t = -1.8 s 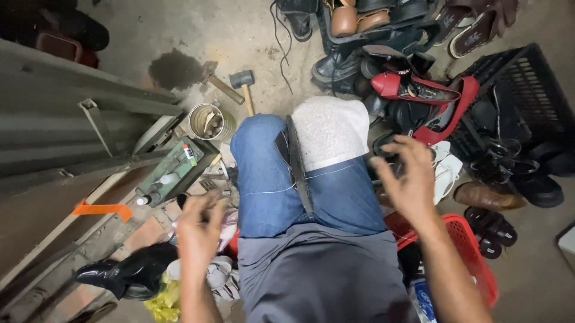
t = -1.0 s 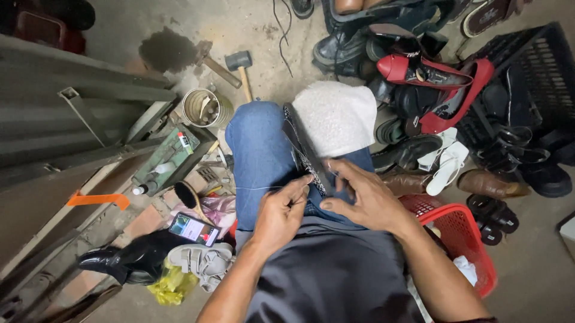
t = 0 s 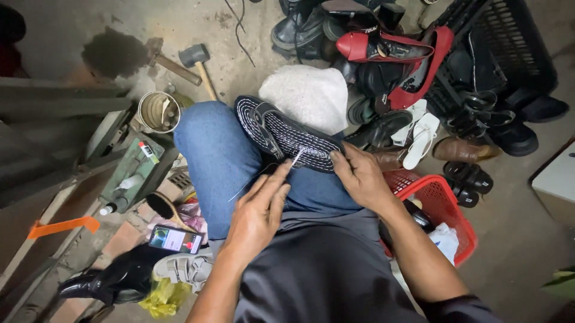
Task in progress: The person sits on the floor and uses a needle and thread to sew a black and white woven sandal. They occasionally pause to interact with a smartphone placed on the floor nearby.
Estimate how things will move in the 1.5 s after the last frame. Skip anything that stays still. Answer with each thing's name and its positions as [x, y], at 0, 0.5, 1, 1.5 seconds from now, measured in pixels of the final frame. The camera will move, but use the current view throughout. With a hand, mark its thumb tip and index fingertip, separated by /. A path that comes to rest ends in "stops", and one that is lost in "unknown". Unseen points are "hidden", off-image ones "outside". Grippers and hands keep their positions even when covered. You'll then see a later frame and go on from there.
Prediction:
black and white woven sandal: [289, 136] [290, 136] [289, 136] [276, 146]
left hand: [287, 185]/[294, 160] [293, 185]/[304, 163] [286, 184]/[302, 166] [266, 180]/[284, 169]
right hand: [337, 153]/[334, 166] [337, 151]/[329, 161] [320, 169]/[330, 170] [294, 175]/[302, 174]

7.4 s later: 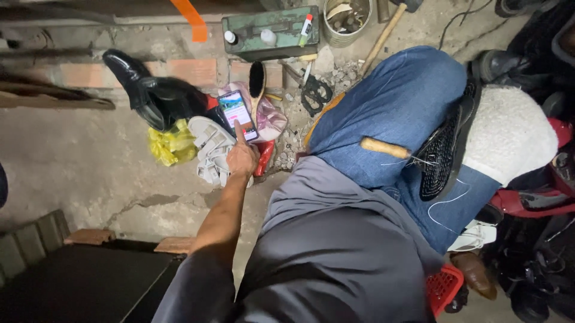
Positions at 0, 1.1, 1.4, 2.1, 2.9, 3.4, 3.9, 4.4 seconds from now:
wooden-handled sewing awl: [392, 150] [357, 156] [356, 156] [340, 152] [323, 148] [375, 157] [381, 154] [386, 150]
white sewing thread: [440, 206] [454, 197] [459, 194] [423, 175] [384, 153] [411, 158] [413, 165] [431, 162]
left hand: [252, 147]/[233, 121] [421, 157]/[426, 162] [422, 158]/[431, 158] [420, 160]/[426, 162] [386, 163]/[350, 150] [425, 164]/[434, 150] [424, 175]/[413, 182] [451, 154]/[446, 153]

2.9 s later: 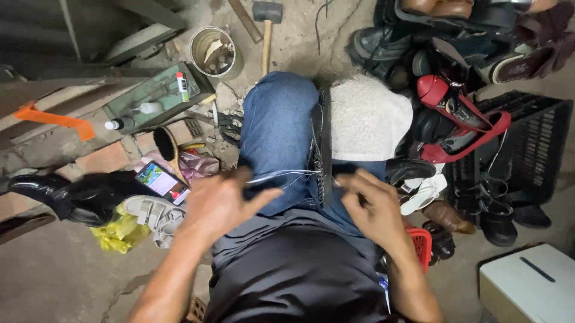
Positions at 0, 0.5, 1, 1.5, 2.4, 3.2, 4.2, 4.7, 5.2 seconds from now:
black and white woven sandal: [322, 148] [322, 148] [322, 148] [322, 148] [322, 148] [334, 150] [358, 143] [359, 139] [363, 140]
wooden-handled sewing awl: [252, 181] [302, 168] [304, 164] [306, 160] [215, 165] [320, 176] [299, 159] [332, 177] [330, 179]
white sewing thread: [292, 174] [311, 172] [317, 176] [329, 168] [286, 169] [268, 176] [353, 170] stops
left hand: [275, 199]/[245, 197] [308, 185]/[312, 168] [309, 197]/[304, 206] [320, 172]/[313, 175] [224, 183]/[222, 184] [330, 190]/[338, 182] [321, 185]/[330, 160] [353, 189]/[373, 179] [351, 189]/[374, 178]
right hand: [346, 186]/[332, 185] [360, 211]/[353, 200] [317, 205]/[345, 159] [335, 200]/[344, 176] [419, 175]/[426, 175] [349, 200]/[356, 189] [389, 180]/[388, 203] [385, 181]/[386, 197] [384, 179]/[384, 186]

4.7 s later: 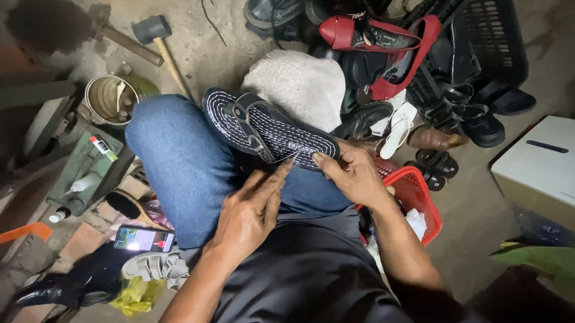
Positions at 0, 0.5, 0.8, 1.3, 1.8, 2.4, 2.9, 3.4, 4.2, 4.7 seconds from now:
black and white woven sandal: [270, 129] [270, 131] [253, 147] [244, 149] [231, 157] [222, 170] stops
wooden-handled sewing awl: [291, 161] [289, 165] hidden hidden hidden hidden [164, 226] hidden hidden [234, 196]
white sewing thread: [282, 160] [282, 160] hidden hidden hidden hidden [212, 182] [281, 182] [277, 170] [274, 163]
left hand: [279, 186]/[295, 167] [275, 189]/[294, 166] [246, 198]/[266, 176] [243, 192]/[256, 172] [242, 184]/[244, 179] [238, 199]/[240, 193] [198, 214]/[169, 234] [205, 203]/[204, 218] [230, 226]/[222, 247] [240, 194]/[232, 174]
right hand: [316, 159]/[325, 174] [312, 158]/[315, 165] [280, 177]/[296, 183] [280, 194]/[281, 177] [276, 188]/[272, 187] [268, 179]/[258, 166] [275, 180]/[260, 159] [332, 221]/[320, 213] [290, 195]/[283, 171] [272, 198]/[292, 212]

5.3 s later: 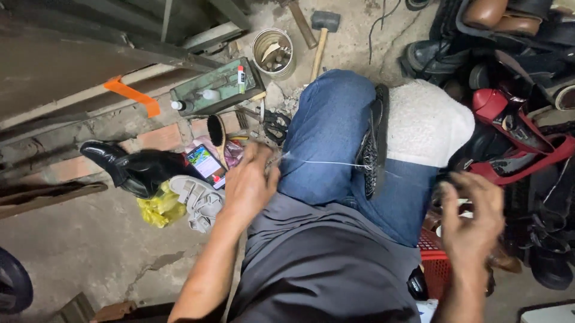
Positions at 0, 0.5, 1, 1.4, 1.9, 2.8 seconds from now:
black and white woven sandal: [375, 142] [375, 142] [382, 144] [391, 143] [411, 146] [416, 137]
wooden-handled sewing awl: [277, 159] [366, 181] [373, 186] [371, 173] [367, 156] [423, 175]
white sewing thread: [332, 163] [417, 181] [321, 165] [389, 198] [358, 175] [358, 175]
left hand: [284, 170]/[286, 164] [360, 188]/[372, 177] [371, 192]/[380, 185] [382, 192]/[382, 194] [345, 173]/[366, 155] [404, 187]/[425, 181]
right hand: [444, 186]/[451, 177] [429, 191]/[433, 215] [386, 206]/[404, 186] [398, 202]/[411, 219] [436, 196]/[426, 201] [434, 184]/[426, 187]

